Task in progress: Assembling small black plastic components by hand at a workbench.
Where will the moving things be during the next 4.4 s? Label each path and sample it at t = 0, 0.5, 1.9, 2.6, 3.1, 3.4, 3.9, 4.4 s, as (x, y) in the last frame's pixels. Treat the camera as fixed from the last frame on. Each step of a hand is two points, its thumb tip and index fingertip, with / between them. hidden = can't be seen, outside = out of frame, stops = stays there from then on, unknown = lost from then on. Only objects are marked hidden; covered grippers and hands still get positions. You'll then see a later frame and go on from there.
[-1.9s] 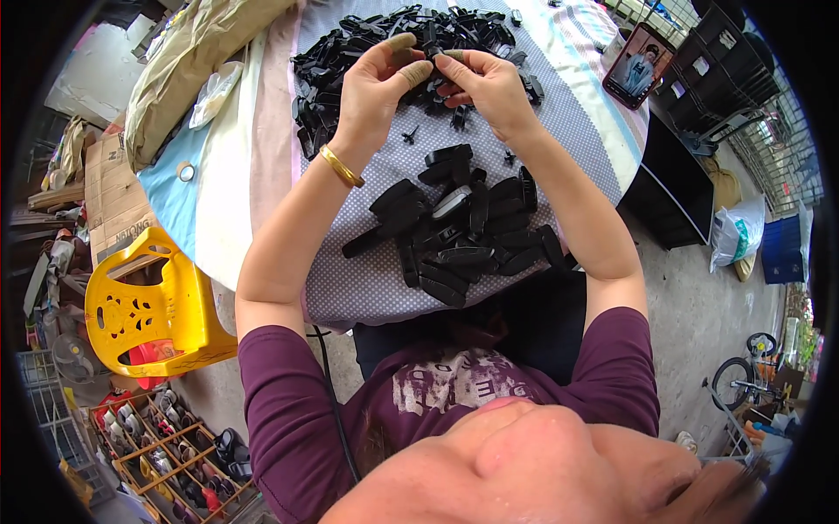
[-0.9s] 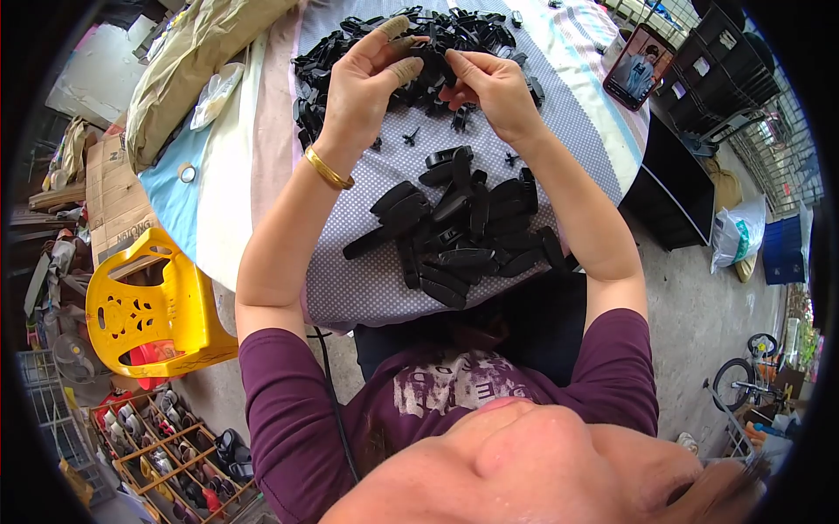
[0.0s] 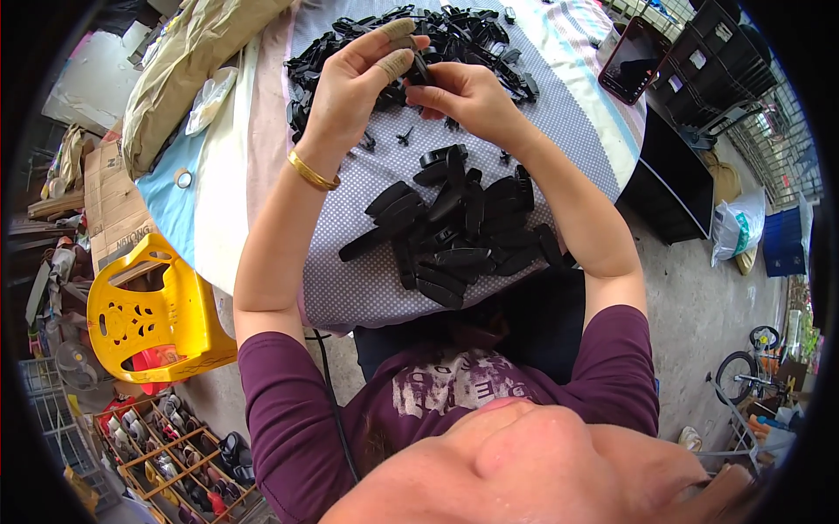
black plastic clip: hidden hidden (418, 61) (416, 55) (422, 60) (422, 69) (452, 108) (458, 169)
black plastic clip half: hidden hidden (454, 42) (429, 55) hidden hidden hidden hidden
left hand: (401, 55)/(408, 29) (408, 59)/(422, 44) (427, 80)/(421, 55) (411, 66)/(408, 45) (407, 54)/(417, 40) (410, 58)/(422, 44) (455, 133)/(454, 92) (459, 114)/(448, 96)
right hand: (410, 97)/(406, 86) (418, 87)/(421, 80) (453, 48)/(457, 32) (431, 74)/(430, 52) (420, 79)/(425, 58) (414, 93)/(407, 80) (426, 91)/(417, 74) (476, 39)/(470, 34)

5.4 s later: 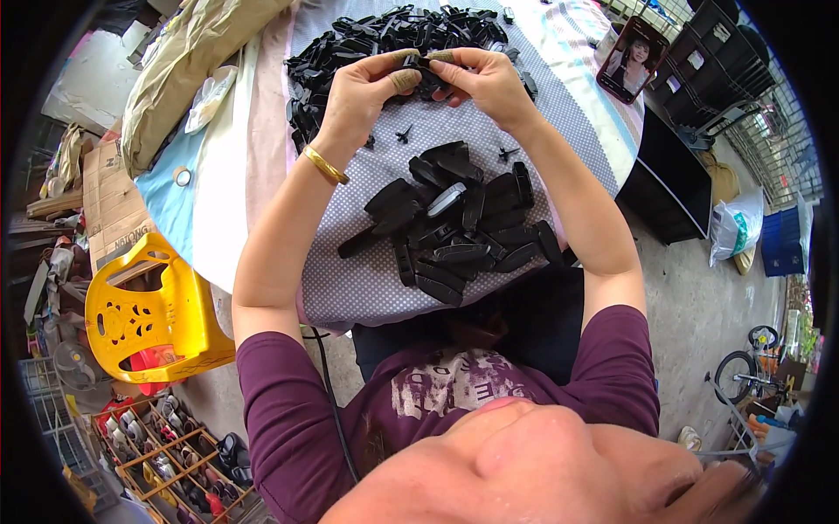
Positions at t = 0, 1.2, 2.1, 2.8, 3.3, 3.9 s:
black plastic clip: (422, 71) (450, 150) (450, 150) (450, 150) hidden hidden
left hand: (413, 76)/(414, 57) (455, 108)/(453, 97) (415, 70)/(414, 54) (412, 64)/(423, 52) (471, 116)/(471, 100) (458, 71)/(446, 58)
right hand: (432, 66)/(422, 62) (447, 74)/(459, 69) (429, 75)/(430, 58) (413, 93)/(413, 94) (476, 51)/(479, 36) (481, 41)/(475, 29)

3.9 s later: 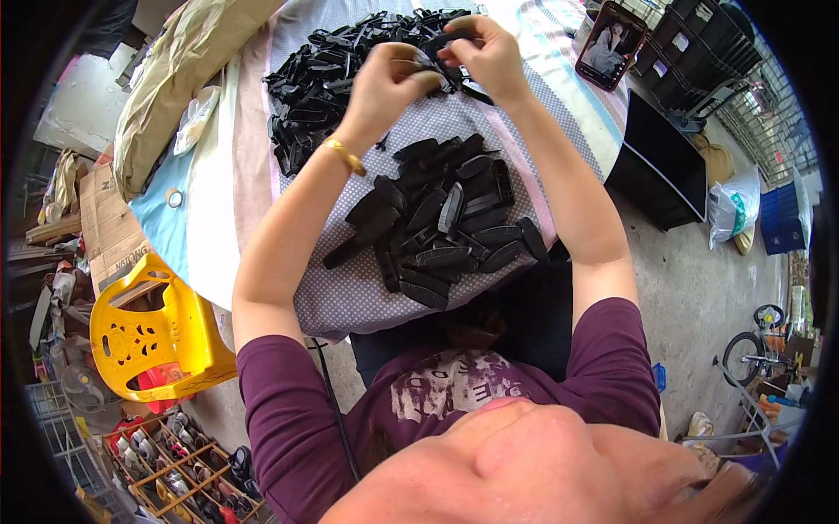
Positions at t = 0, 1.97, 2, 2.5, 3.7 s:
left hand: (430, 73)/(418, 62) (447, 104)/(441, 98) (443, 94)/(436, 89) (348, 75)/(367, 80) (359, 89)/(357, 68)
right hand: (452, 41)/(445, 29) (473, 70)/(485, 61) (472, 68)/(483, 60) (405, 68)/(408, 51) (398, 55)/(396, 40)

